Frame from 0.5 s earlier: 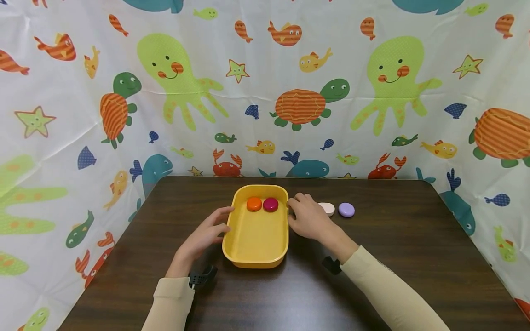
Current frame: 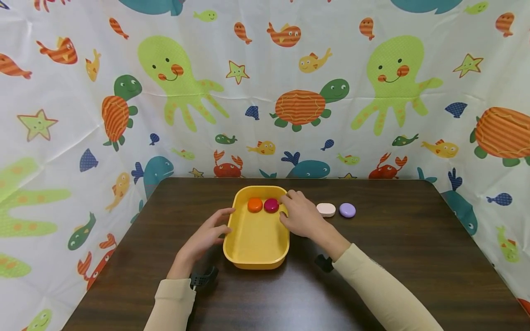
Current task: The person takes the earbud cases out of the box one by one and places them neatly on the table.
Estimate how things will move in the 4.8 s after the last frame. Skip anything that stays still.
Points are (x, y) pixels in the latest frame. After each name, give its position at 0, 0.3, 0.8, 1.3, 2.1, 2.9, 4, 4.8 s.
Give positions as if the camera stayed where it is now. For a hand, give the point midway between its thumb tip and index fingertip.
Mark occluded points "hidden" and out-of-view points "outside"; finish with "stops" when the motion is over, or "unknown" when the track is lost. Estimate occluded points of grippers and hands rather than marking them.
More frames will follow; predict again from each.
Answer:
magenta round earbud case: (272, 205) (272, 205) (272, 205) (272, 205) hidden hidden hidden (261, 220)
right hand: (264, 207) (259, 207) (251, 204) (249, 201) (245, 202) (242, 205) (244, 212) (244, 224)

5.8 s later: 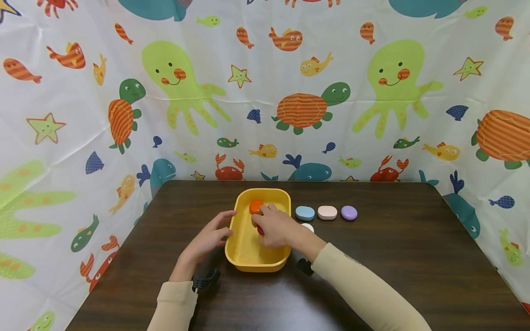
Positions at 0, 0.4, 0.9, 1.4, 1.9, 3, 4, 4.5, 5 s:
magenta round earbud case: (262, 230) (264, 231) (268, 231) (277, 228) (286, 227) (305, 226) (323, 224) (327, 227) (327, 230)
right hand: (242, 232) (244, 233) (249, 232) (258, 230) (267, 228) (286, 227) (305, 227) stops

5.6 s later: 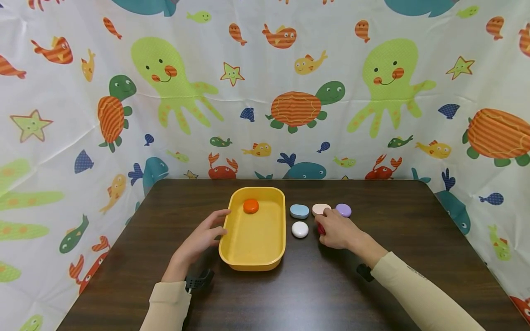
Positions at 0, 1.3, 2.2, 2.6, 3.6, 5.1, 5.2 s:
right hand: (301, 228) (288, 213) (270, 207) (262, 204) (244, 203) (231, 208) (230, 209)

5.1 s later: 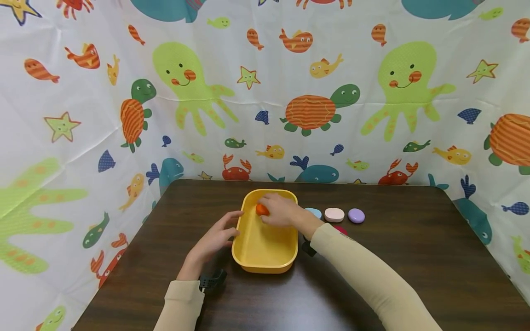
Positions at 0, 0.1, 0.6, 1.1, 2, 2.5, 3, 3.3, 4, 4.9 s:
orange earbud case: (263, 209) (262, 209) (261, 211) (261, 213) (263, 222) (266, 226) (266, 229) (267, 230) (272, 231) (283, 234)
right hand: (244, 209) (243, 209) (242, 214) (242, 216) (247, 228) (250, 231) (248, 233) (247, 233) (252, 233) (262, 235)

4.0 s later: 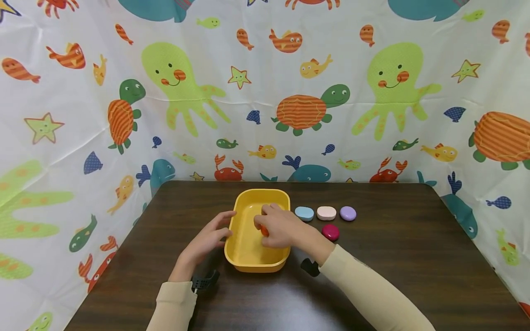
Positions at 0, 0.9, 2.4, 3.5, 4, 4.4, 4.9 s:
orange earbud case: (265, 231) (275, 233) (313, 223) (335, 218) (342, 216) (346, 218) (348, 223)
right hand: (245, 233) (255, 235) (292, 224) (312, 220) (319, 218) (323, 219) (326, 224)

